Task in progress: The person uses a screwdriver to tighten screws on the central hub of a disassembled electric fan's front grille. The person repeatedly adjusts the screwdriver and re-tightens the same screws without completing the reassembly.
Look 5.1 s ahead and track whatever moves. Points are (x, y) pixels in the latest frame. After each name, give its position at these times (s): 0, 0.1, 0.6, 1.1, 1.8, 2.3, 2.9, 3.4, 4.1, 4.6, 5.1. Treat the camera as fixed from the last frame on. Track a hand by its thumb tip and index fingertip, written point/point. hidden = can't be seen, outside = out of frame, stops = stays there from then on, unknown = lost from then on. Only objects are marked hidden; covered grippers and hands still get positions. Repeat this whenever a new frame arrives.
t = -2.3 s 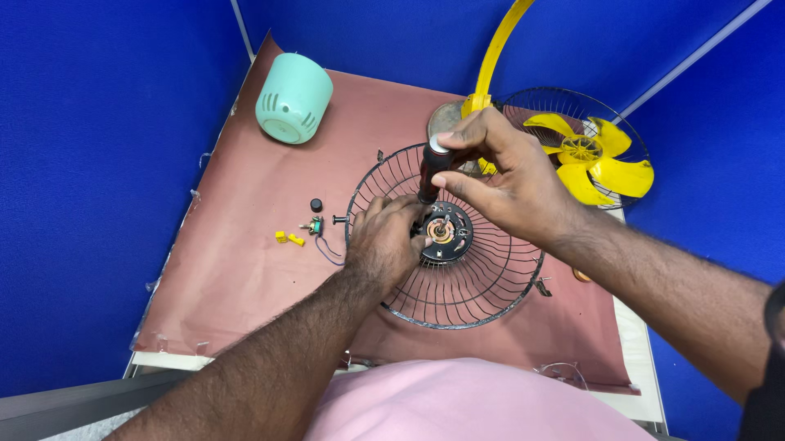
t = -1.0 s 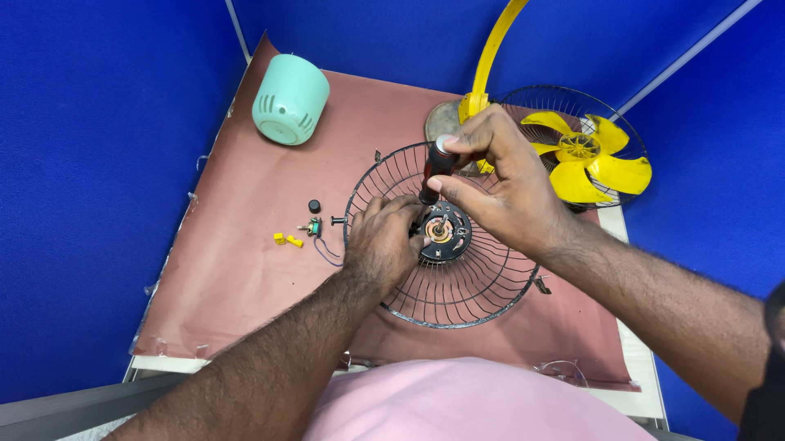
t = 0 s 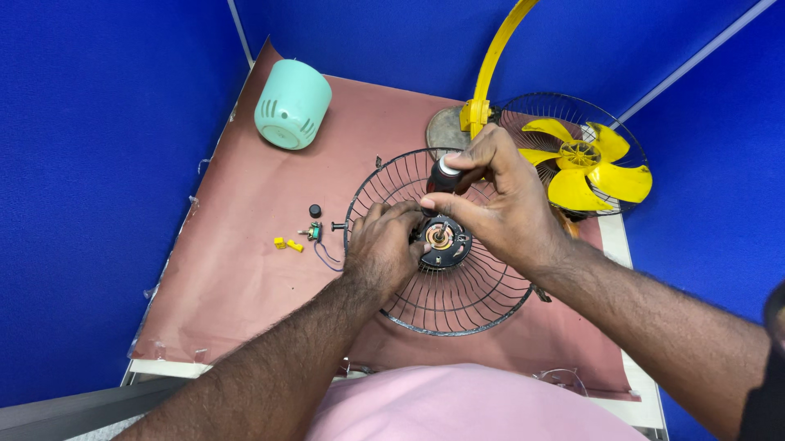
right hand: (431, 201)/(456, 163) (426, 205)/(445, 169) (433, 202)/(451, 166) (439, 193)/(464, 156) (439, 196)/(449, 161) (436, 186)/(461, 155) (434, 194)/(440, 150) (445, 189)/(447, 150) (435, 176)/(443, 157) (439, 176)/(440, 151) (430, 182)/(434, 163)

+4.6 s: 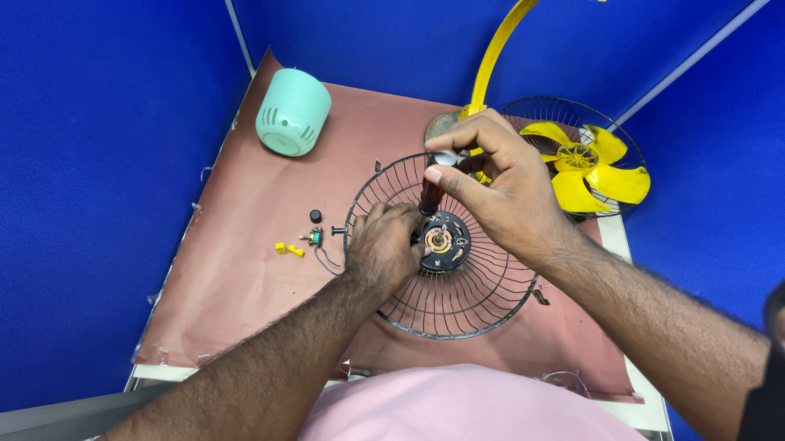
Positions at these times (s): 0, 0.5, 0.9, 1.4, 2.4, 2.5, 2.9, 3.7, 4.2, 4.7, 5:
right hand: (434, 176)/(435, 151) (426, 182)/(430, 163) (426, 180)/(430, 161) (422, 177)/(429, 156) (440, 163)/(426, 149) (435, 164)/(422, 153) (441, 170)/(429, 158) (444, 161)/(428, 149) (429, 169)/(429, 153) (424, 177)/(427, 156) (442, 172)/(429, 153)

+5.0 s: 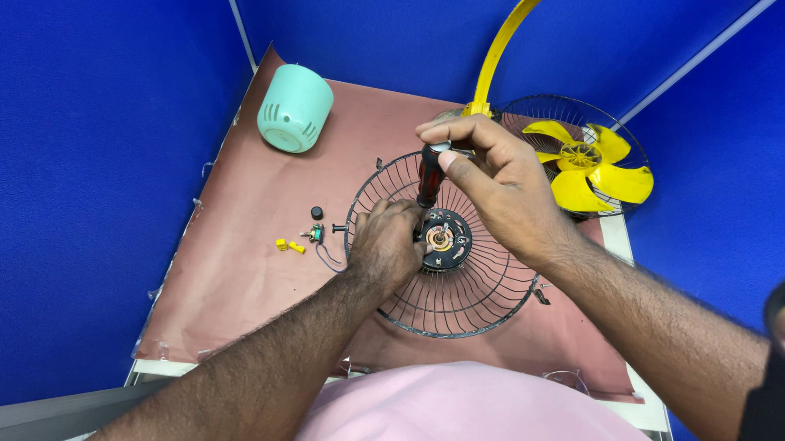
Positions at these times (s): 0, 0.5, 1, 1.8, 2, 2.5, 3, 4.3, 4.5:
red and black screwdriver: (429, 185) (440, 182) (454, 171) (600, 212) (610, 225) (615, 249) (601, 240) (559, 227) (577, 217)
left hand: (423, 248)/(419, 216) (422, 245)/(417, 216) (413, 238)/(409, 225) (414, 233)/(409, 225) (416, 230)/(409, 222) (410, 223)/(412, 222) (319, 257)/(316, 253) (365, 293)/(366, 284) (322, 267)/(319, 261)
right hand: (446, 165)/(433, 145) (448, 163)/(450, 132) (476, 153)/(477, 116) (695, 187)/(717, 166) (711, 211)/(731, 190) (718, 240)/(737, 219) (678, 260)/(659, 260) (628, 269)/(586, 268) (639, 260)/(585, 260)

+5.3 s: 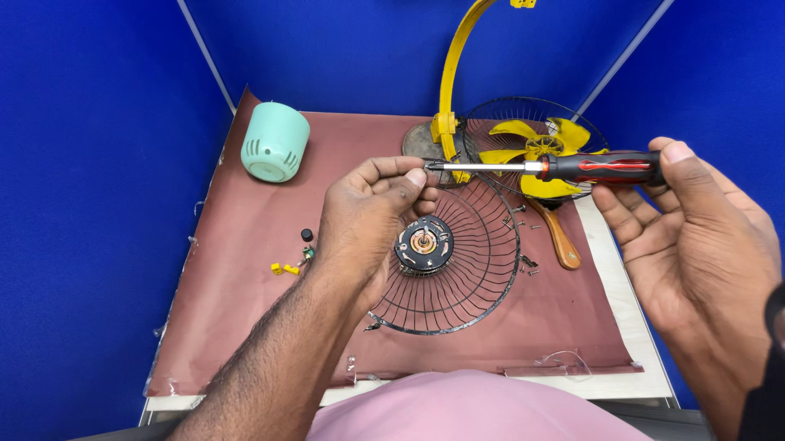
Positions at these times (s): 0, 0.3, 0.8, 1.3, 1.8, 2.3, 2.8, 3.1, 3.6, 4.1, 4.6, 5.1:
red and black screwdriver: (552, 168) (559, 158) (558, 147) (559, 140) (558, 147) (558, 157) (561, 158) (559, 171) (540, 180) (503, 186) (487, 192) (479, 198)
small metal screw: hidden (435, 160) (430, 156) (429, 149) (430, 154) (435, 159) (435, 184) (444, 197) (442, 223) hidden hidden hidden
left hand: (416, 174)/(421, 165) (428, 160)/(440, 147) (417, 155)/(427, 147) (417, 149)/(429, 143) (420, 156)/(429, 146) (423, 165)/(431, 153) (428, 188)/(434, 178) (441, 199)/(444, 192) (434, 232)/(440, 219) (436, 249)/(433, 226) (433, 248)/(429, 227) (431, 247)/(431, 221)
right hand: (676, 151)/(654, 153) (685, 137)/(668, 137) (688, 124)/(674, 119) (696, 116)/(682, 109) (691, 125)/(676, 116) (688, 132)/(687, 133) (648, 140)/(683, 129) (634, 144)/(661, 137) (594, 161)/(635, 132) (537, 177)/(558, 148) (511, 192)/(526, 163) (502, 199)/(505, 169)

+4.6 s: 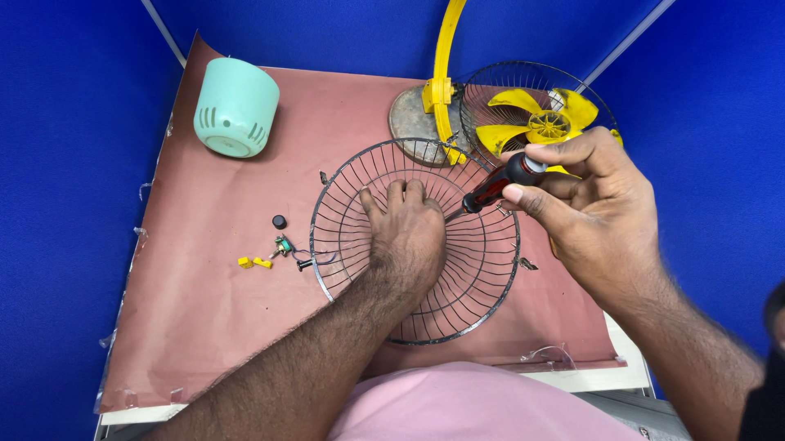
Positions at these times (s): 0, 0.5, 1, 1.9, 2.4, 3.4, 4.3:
left hand: (422, 240)/(418, 216) (420, 239)/(420, 210) (427, 268)/(415, 200) (423, 267)/(426, 208) (423, 265)/(427, 209) (417, 272)/(402, 202) (422, 271)/(422, 220)
right hand: (518, 190)/(539, 158) (508, 198)/(514, 165) (508, 198)/(517, 164) (508, 197)/(530, 163) (518, 181)/(545, 159) (502, 197)/(528, 167) (507, 208)/(534, 178)

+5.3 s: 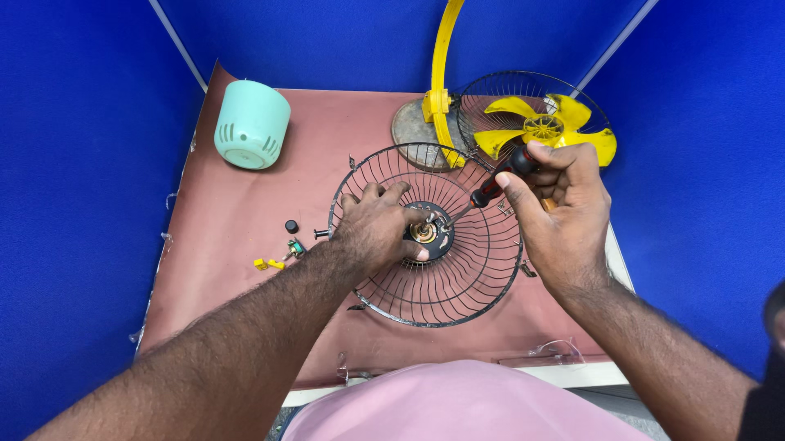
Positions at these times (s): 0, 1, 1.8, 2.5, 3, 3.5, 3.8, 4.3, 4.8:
left hand: (424, 265)/(424, 220) (428, 272)/(429, 219) (426, 274)/(433, 219) (346, 203)/(377, 217) stops
right hand: (507, 181)/(534, 157) (503, 187)/(529, 155) (503, 181)/(536, 148) (513, 182)/(543, 140) (515, 182)/(540, 136) (514, 182)/(536, 136) (507, 179)/(533, 141) (494, 182)/(526, 150) (497, 182)/(512, 145)

